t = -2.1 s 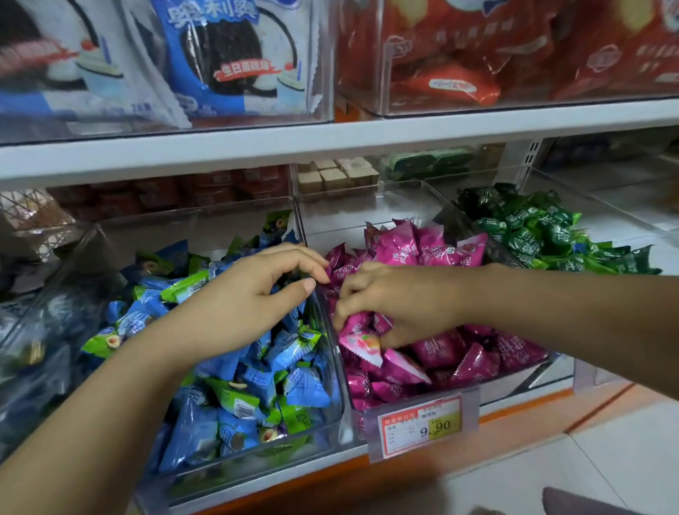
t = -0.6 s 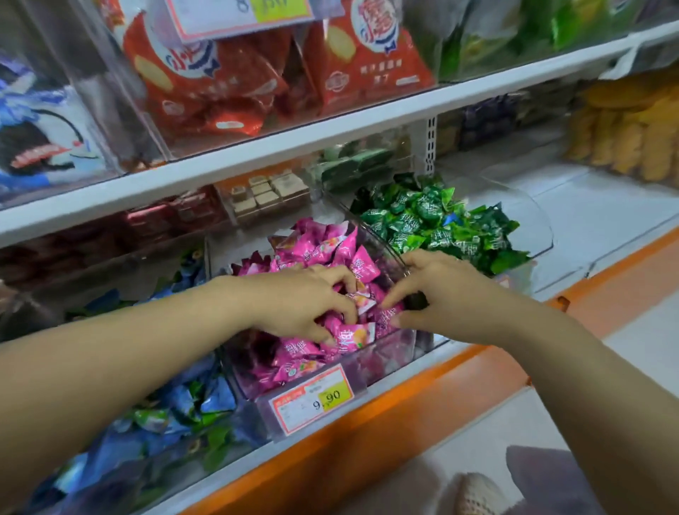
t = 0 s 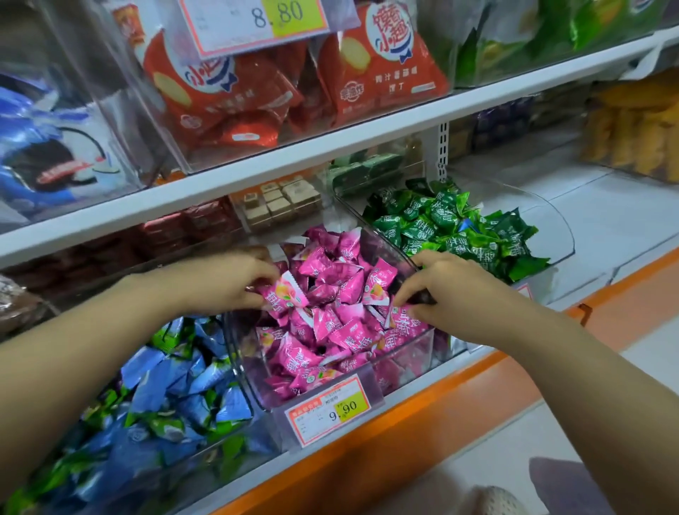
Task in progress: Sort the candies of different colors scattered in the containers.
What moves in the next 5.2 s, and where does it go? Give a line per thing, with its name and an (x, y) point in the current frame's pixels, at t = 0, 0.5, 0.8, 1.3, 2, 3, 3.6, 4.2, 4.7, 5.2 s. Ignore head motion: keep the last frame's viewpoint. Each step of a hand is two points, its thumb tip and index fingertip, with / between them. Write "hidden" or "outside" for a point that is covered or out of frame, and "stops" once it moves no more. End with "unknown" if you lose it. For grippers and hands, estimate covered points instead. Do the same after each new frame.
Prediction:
pink wrapped candy: hidden hidden hidden hidden hidden (461, 289) (462, 286) (463, 231) hidden hidden
left hand: (273, 309)/(273, 294) (387, 336)/(398, 296) (355, 324)/(375, 299) (285, 308)/(292, 294) (391, 294)/(407, 262) (420, 248)/(432, 255) (431, 245)/(434, 254) (474, 234)/(484, 193) (356, 289)/(354, 252) (414, 280)/(428, 242)
right hand: (402, 304)/(382, 300) (406, 263)/(398, 257) (410, 263)/(396, 259) (411, 263)/(396, 266) (492, 238)/(481, 236) (463, 263)/(455, 270) (472, 262)/(460, 274) (480, 217)/(478, 230) (451, 297)/(461, 312) (448, 322)/(458, 314)

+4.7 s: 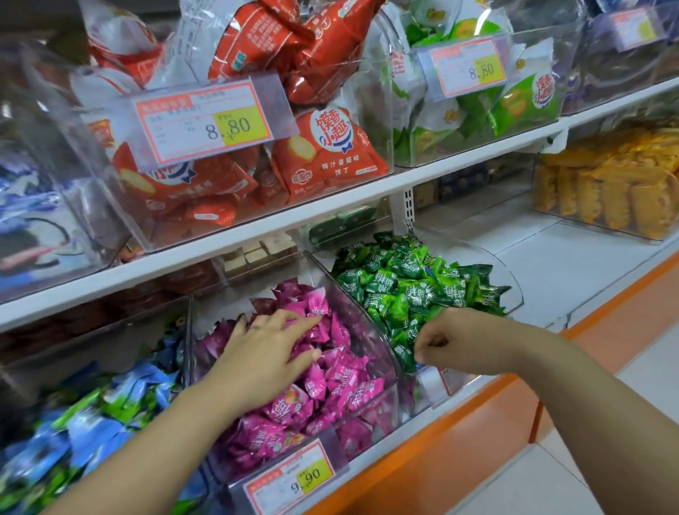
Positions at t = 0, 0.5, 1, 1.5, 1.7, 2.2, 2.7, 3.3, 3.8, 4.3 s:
blue and green wrapped candy: hidden (430, 364) (401, 295) (390, 287) (389, 285) (371, 269) (283, 325) hidden hidden hidden
blue and green wrapped candy: (429, 272) (429, 272) (429, 272) (429, 272) (433, 279) (453, 258) (311, 320) hidden hidden hidden
left hand: (322, 346)/(321, 307) (373, 337)/(386, 299) (417, 300)/(421, 268) (394, 286)/(398, 270) (392, 284)/(395, 269) (374, 269)/(377, 240) (313, 318)/(308, 301) (62, 436)/(50, 394) (117, 398)/(120, 352) (366, 308)/(367, 280)
right hand: (412, 351)/(424, 365) (410, 377)/(421, 367) (405, 285)/(411, 287) (433, 273)/(429, 257) (428, 282)/(423, 269) (463, 228)/(458, 235) (315, 283)/(308, 291) (154, 412)/(157, 368) (210, 361)/(202, 340) (409, 324)/(391, 308)

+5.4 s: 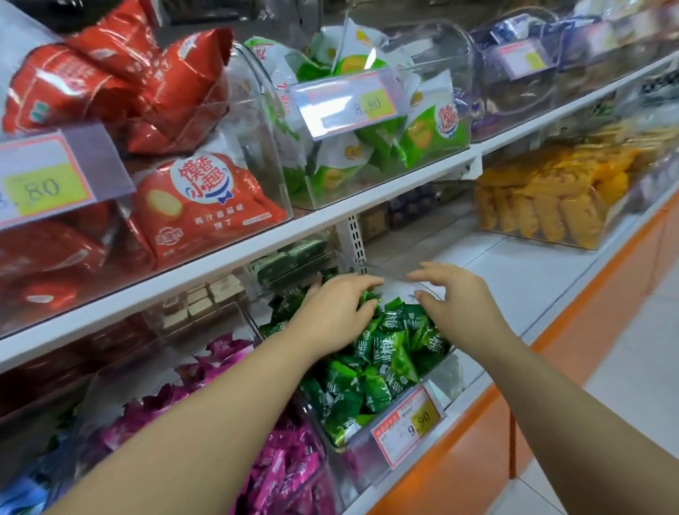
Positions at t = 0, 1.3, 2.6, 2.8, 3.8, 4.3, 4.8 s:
white and green wrapped candy: hidden (422, 270) (439, 279) (440, 279) (409, 316) (410, 350) (407, 356)
left hand: (376, 297)/(383, 274) (385, 303)/(387, 298) (366, 288)/(364, 281) (409, 326)/(401, 324) (352, 323)/(358, 331) (341, 407)/(352, 401) (328, 384)/(340, 372)
right hand: (418, 287)/(404, 272) (413, 278)/(408, 275) (425, 279)/(431, 276) (427, 279)/(431, 277) (402, 321)/(401, 321) (405, 354)/(404, 354) (403, 363)/(401, 355)

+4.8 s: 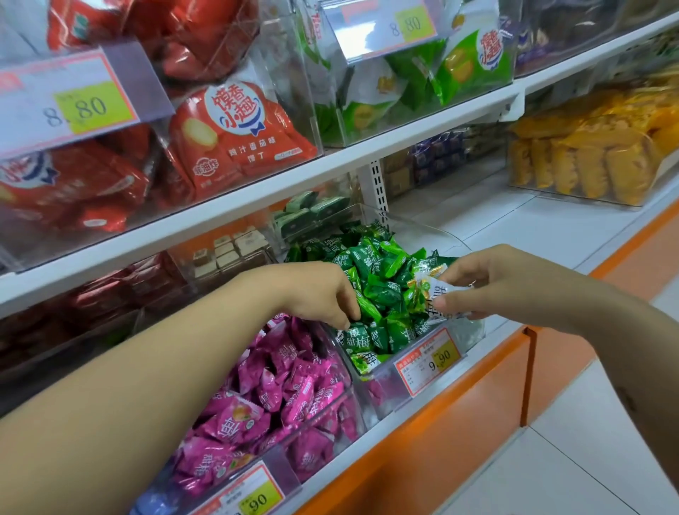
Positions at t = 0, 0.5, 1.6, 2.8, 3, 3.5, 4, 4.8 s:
white and green wrapped candy: (433, 295) (429, 297) (400, 274) outside outside hidden hidden hidden
white and green wrapped candy: hidden (341, 336) (348, 279) outside outside hidden hidden hidden
left hand: (353, 323)/(364, 315) (351, 325)/(349, 318) (339, 253)/(339, 261) outside outside outside outside/(41, 446) (325, 319)/(342, 302)
right hand: (428, 302)/(426, 297) (422, 303)/(424, 303) (390, 285)/(393, 284) outside outside outside (101, 446)/(87, 442) (359, 325)/(342, 333)

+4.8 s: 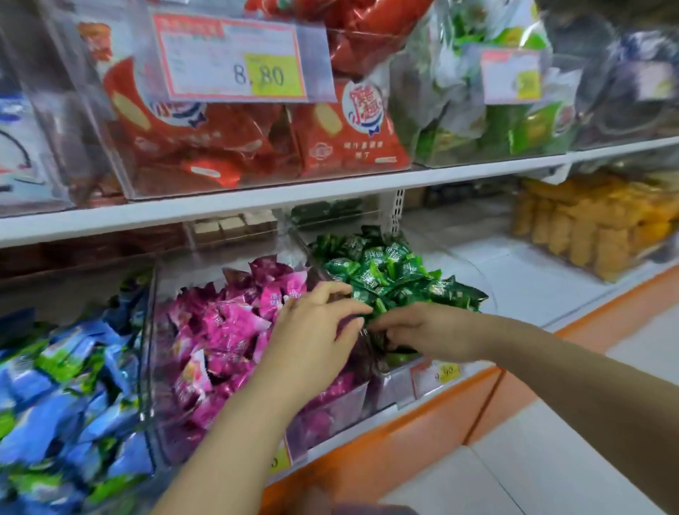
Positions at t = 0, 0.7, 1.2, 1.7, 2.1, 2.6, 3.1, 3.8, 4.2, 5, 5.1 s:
white and green wrapped candy: hidden hidden hidden hidden hidden (380, 329) (377, 295) (109, 336) outside hidden hidden
left hand: (361, 314)/(376, 302) (344, 322)/(373, 307) (343, 323)/(374, 310) (345, 322)/(374, 313) (347, 322)/(376, 314) (352, 315)/(371, 285) (387, 319)/(383, 269) (138, 358)/(146, 314) outside outside outside
right hand: (385, 327)/(362, 329) (373, 333)/(375, 340) (383, 343)/(375, 355) (374, 356)/(355, 342) (377, 359)/(349, 335) (405, 323)/(371, 301) (411, 297)/(377, 274) (186, 333)/(164, 316) outside outside outside

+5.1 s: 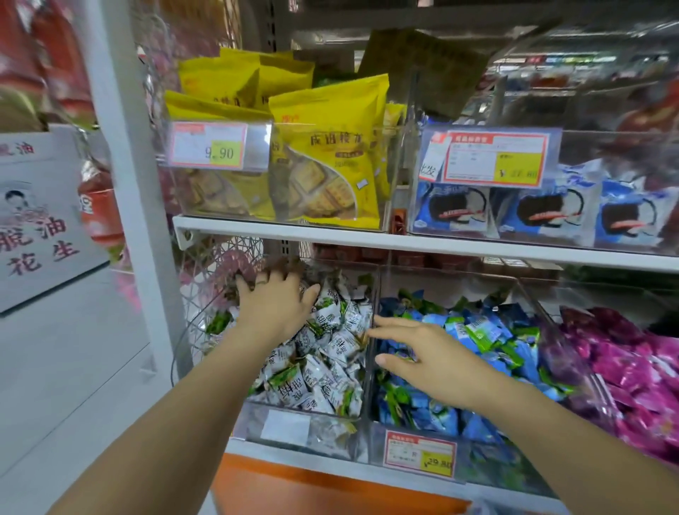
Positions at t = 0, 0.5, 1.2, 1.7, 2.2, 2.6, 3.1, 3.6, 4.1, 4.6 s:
left hand: (315, 284)/(296, 268) (611, 335)/(606, 316) outside outside outside outside outside outside outside outside
right hand: (372, 352)/(356, 323) (664, 385)/(641, 371) outside outside outside outside outside outside outside outside

